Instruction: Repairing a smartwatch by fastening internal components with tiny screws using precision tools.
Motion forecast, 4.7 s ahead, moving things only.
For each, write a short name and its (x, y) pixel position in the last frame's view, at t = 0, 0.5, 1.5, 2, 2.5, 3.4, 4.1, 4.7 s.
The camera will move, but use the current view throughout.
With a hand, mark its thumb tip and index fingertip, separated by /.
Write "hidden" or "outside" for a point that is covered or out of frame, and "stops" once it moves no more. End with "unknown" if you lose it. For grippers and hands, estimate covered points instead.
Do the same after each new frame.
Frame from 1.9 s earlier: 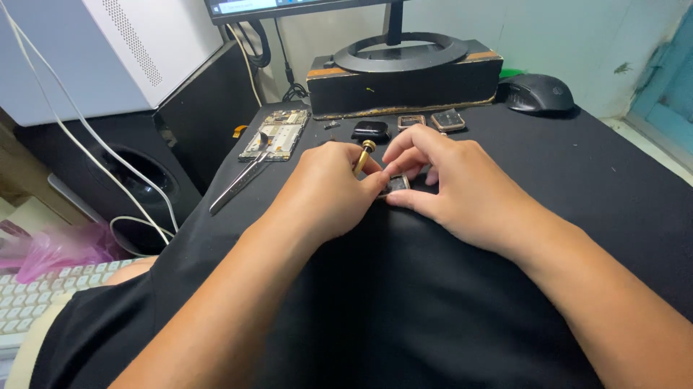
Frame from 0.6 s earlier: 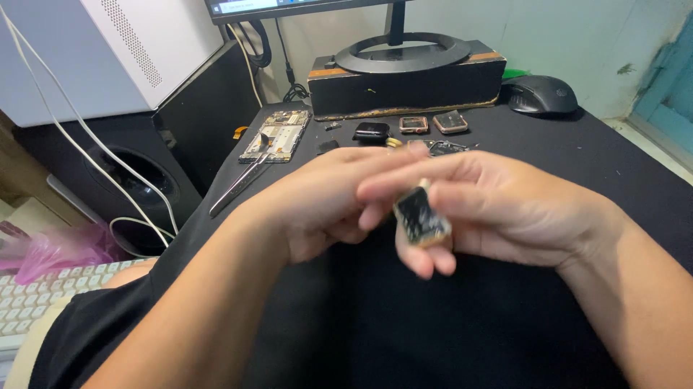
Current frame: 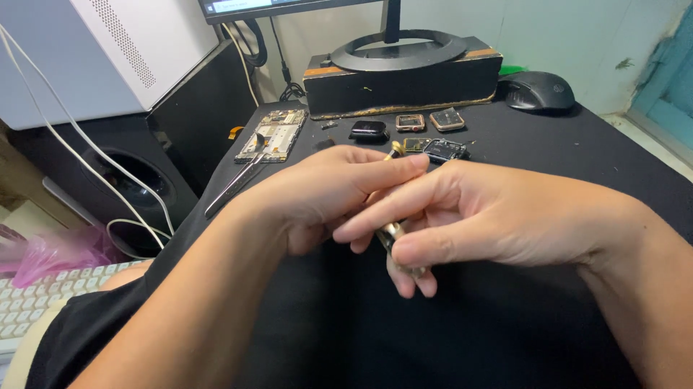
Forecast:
gold precision screwdriver: (391, 156) (377, 159) (273, 142) (312, 135) (319, 143) (320, 143) (325, 144) (343, 126)
open rose-gold smartwatch body: (398, 244) (398, 233) (418, 171) (419, 152) (415, 157) (413, 160) (411, 160) (423, 164)
tiny screw: hidden hidden (320, 163) (367, 151) (369, 160) (370, 160) (380, 162) hidden
left hand: (431, 160)/(406, 209) (437, 158)/(423, 208) (266, 126)/(263, 129) (299, 115)/(280, 113) (308, 122)/(293, 118) (311, 124)/(295, 118) (316, 126)/(299, 117) (359, 121)/(332, 90)
right hand: (396, 251)/(335, 246) (397, 236)/(344, 225) (404, 164)/(384, 154) (373, 161)/(371, 144) (373, 167)/(371, 171) (369, 169)/(374, 178) (362, 177)/(367, 160) (399, 178)/(379, 156)

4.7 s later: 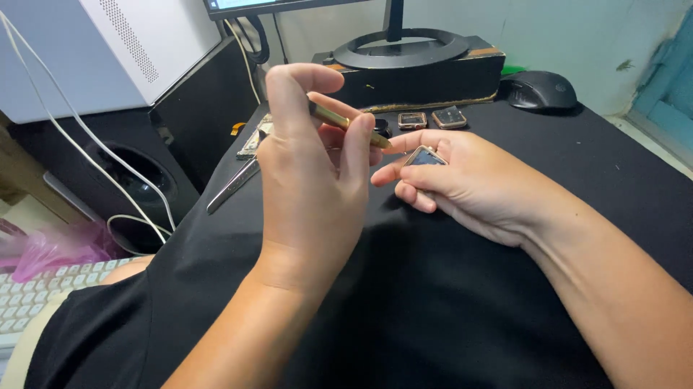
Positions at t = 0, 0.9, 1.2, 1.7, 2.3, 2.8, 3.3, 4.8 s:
gold precision screwdriver: (346, 123) (356, 132) (359, 131) (356, 137) (387, 161) (362, 153) (389, 163) (365, 155)
left hand: (363, 118)/(336, 87) (375, 132)/(357, 98) (378, 135)/(364, 100) (385, 137)/(373, 145) (373, 130)/(353, 170) (365, 154)/(386, 141) (386, 129)/(374, 156) (380, 157)/(389, 148)
right hand: (400, 176)/(381, 154) (425, 182)/(381, 151) (423, 184)/(379, 152) (425, 189)/(383, 157) (425, 184)/(385, 150) (427, 187)/(384, 152) (425, 183)/(385, 153) (418, 183)/(385, 155)

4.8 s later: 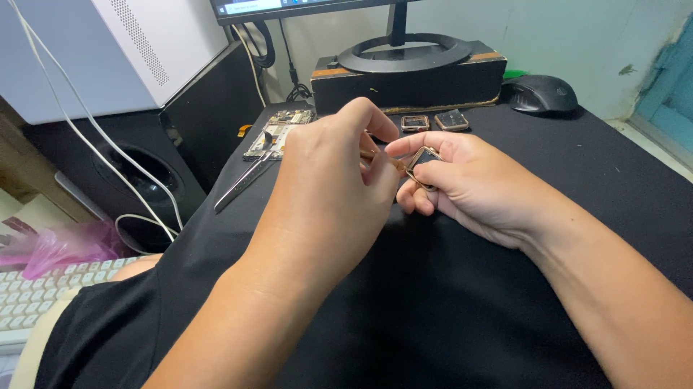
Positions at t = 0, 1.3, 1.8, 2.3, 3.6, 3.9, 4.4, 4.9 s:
gold precision screwdriver: (368, 156) (390, 163) (396, 165) (371, 154) (355, 150) (248, 151) (277, 162) (314, 154)
tiny screw: hidden hidden hidden hidden hidden (322, 169) (323, 171) (373, 155)
left hand: (383, 158)/(392, 149) (370, 141)/(376, 155) (379, 152)/(393, 148) (376, 161)/(397, 142) (368, 148)/(384, 126) (251, 145)/(261, 128) (274, 155)/(278, 138) (303, 140)/(298, 123)
right hand: (420, 184)/(387, 156) (419, 183)/(389, 156) (419, 182)/(387, 154) (420, 185)/(386, 157) (416, 181)/(393, 156) (421, 178)/(395, 158) (410, 165)/(403, 151) (384, 168)/(377, 156)

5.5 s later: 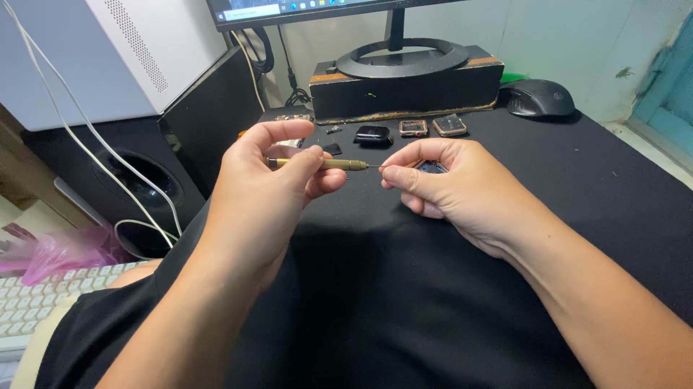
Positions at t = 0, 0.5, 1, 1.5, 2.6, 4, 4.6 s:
gold precision screwdriver: (325, 163) (325, 163) (347, 147) (352, 147) (375, 149) (371, 148) (393, 161)
left hand: (316, 149)/(312, 126) (317, 145)/(312, 122) (358, 147)/(367, 113) (363, 149)/(374, 114) (382, 156)/(398, 136) (389, 151)/(391, 145) (383, 139)/(388, 141)
right hand: (383, 171)/(381, 174) (380, 185)/(375, 162) (414, 192)/(387, 153) (407, 182)/(382, 162) (408, 182)/(380, 170) (411, 184)/(382, 170) (414, 184)/(380, 161)

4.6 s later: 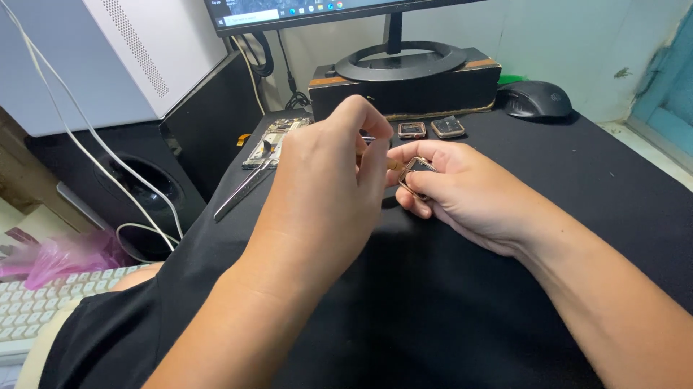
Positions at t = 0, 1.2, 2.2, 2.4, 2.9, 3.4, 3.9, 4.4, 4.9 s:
gold precision screwdriver: (390, 163) (367, 154) (358, 156) (327, 150) (274, 180) (289, 162) (328, 157) (328, 161) (326, 153)
open rose-gold smartwatch body: (417, 175) (419, 174) (418, 174) (419, 174) (420, 174) (431, 163) (429, 167) (429, 168) (418, 169)
tiny screw: hidden hidden hidden hidden (322, 182) (349, 172) (380, 160) (382, 165) (385, 157)
left hand: (379, 142)/(384, 144) (379, 160)/(390, 138) (375, 155)/(384, 142) (349, 142)/(357, 128) (267, 168)/(270, 161) (282, 151)/(283, 138) (327, 150)/(324, 124) (327, 154)/(324, 127) (319, 145)/(317, 120)
right hand: (412, 186)/(378, 164) (410, 185)/(377, 165) (412, 187)/(383, 161) (413, 183)/(391, 161) (418, 181)/(399, 156) (393, 164)/(386, 162) (384, 168)/(378, 167) (386, 165)/(383, 172) (408, 185)/(386, 152)

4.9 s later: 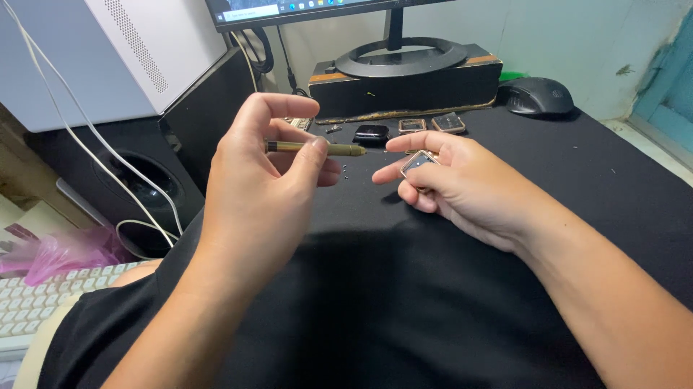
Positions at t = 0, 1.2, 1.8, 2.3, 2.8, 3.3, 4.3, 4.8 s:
gold precision screwdriver: (326, 148) (341, 155) (346, 159) (344, 159) (323, 159) (325, 160) (329, 161) (335, 163)
open rose-gold smartwatch body: (419, 165) (416, 166) (415, 168) (414, 167) (416, 169) (418, 169) (409, 177) (408, 178)
tiny screw: (386, 152) hidden hidden hidden (386, 165) (383, 167) hidden hidden
left hand: (319, 140)/(317, 115) (349, 154)/(358, 124) (355, 159)/(365, 128) (350, 156)/(361, 126) (311, 132)/(307, 119) (314, 134)/(308, 120) (340, 147)/(344, 124) (347, 151)/(351, 129)
right hand: (408, 181)/(386, 148) (400, 191)/(385, 153) (397, 190)/(382, 156) (399, 188)/(381, 161) (384, 174)/(377, 178) (384, 169)/(382, 179) (390, 193)/(369, 168) (393, 196)/(368, 171)

